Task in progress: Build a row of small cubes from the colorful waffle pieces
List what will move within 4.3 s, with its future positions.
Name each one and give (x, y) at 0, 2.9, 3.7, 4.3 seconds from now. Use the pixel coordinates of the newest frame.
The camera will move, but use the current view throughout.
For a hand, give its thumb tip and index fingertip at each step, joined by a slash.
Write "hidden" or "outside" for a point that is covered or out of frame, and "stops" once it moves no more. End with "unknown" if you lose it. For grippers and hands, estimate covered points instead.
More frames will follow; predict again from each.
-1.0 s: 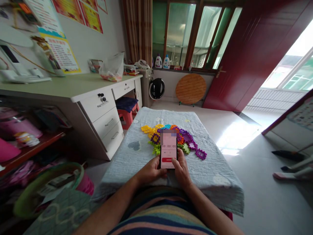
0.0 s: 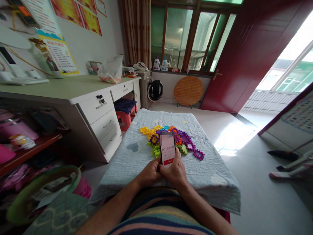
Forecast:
pile of colorful waffle pieces: (175, 140) (175, 140) (169, 139) (168, 140)
left hand: (170, 177)/(173, 157) (164, 162)/(163, 148) (162, 136)/(160, 129) (156, 129)/(156, 129)
right hand: (163, 165)/(175, 147) (253, 195)/(254, 175) (176, 141)/(178, 130) (177, 130)/(174, 129)

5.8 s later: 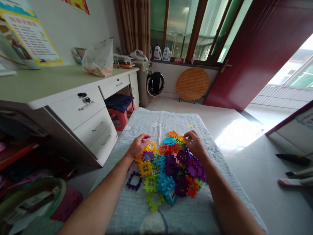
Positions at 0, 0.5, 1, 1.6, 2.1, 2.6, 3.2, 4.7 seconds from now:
blue waffle piece: hidden (187, 145) (186, 146) (188, 143) (189, 142) (187, 137) (186, 142) (198, 131)
blue waffle piece: (169, 141) (169, 141) (169, 141) (169, 141) (170, 141) (179, 137) (181, 140) hidden
left hand: (150, 140)/(151, 137) (183, 231)/(198, 200) (166, 189)/(174, 187) (163, 146)/(166, 146) (168, 147)/(172, 139) (178, 132)/(182, 132) (176, 134)/(176, 131) (147, 137)/(146, 135)
right hand: (183, 140)/(183, 140) (184, 147)/(185, 143) (182, 151)/(181, 141) (183, 147)/(184, 139) (186, 147)/(185, 137) (183, 143)/(184, 132) (182, 147)/(181, 135) (200, 135)/(197, 128)

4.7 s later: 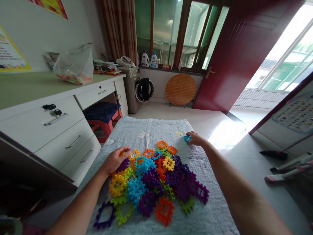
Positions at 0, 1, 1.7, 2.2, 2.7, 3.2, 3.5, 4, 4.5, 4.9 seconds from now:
orange waffle piece: (162, 144) (162, 144) (162, 144) (162, 144) (162, 144) (162, 144) (162, 144) (161, 144) (180, 149) (174, 150)
right hand: (189, 142)/(186, 135) (188, 143)/(185, 136) (192, 139)/(190, 130) (186, 138)/(190, 135) (182, 136)/(187, 130) (162, 150)/(161, 148) (166, 150)/(162, 147) (164, 144)/(162, 145) (182, 145)/(180, 144) (175, 155)/(176, 153)

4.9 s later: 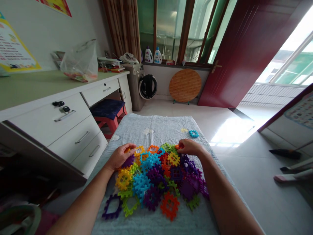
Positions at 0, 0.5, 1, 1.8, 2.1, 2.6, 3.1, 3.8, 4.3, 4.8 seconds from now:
orange waffle piece: (179, 147) (186, 144) (185, 145) (186, 145) (186, 145) (182, 131) (181, 133) (183, 133) stops
right hand: (180, 151)/(181, 150) (187, 142)/(186, 138) (187, 150)/(181, 144) (187, 150)/(184, 146) (187, 150)/(185, 146) (184, 137)/(181, 130) (183, 138)/(181, 132) (184, 138)/(182, 132) (186, 131)/(184, 124) (182, 151)/(178, 148)

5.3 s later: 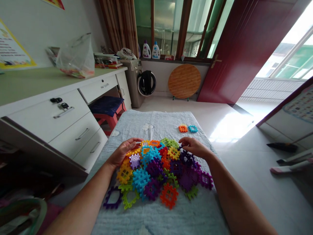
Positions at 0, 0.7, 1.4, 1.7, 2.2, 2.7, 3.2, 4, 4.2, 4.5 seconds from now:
purple waffle piece: (186, 157) (184, 151) (175, 148) (183, 141) (183, 149) (183, 150) (182, 148) (185, 144) stops
right hand: (184, 148)/(179, 144) (189, 161)/(184, 151) (173, 145)/(171, 144) (185, 138)/(182, 136) (191, 156)/(178, 143) (188, 156)/(181, 146) (186, 154)/(178, 142) (184, 151)/(183, 143) (184, 150)/(185, 142) (181, 149)/(183, 141)

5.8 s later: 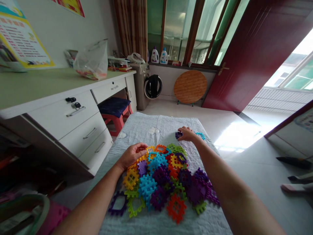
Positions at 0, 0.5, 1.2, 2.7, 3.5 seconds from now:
green waffle piece: (179, 150) (179, 150) (179, 150) (181, 151) (192, 154)
right hand: (179, 140)/(178, 132) (180, 139)/(178, 133) (181, 140)/(178, 134) (185, 158)/(179, 148) (189, 148)/(190, 149)

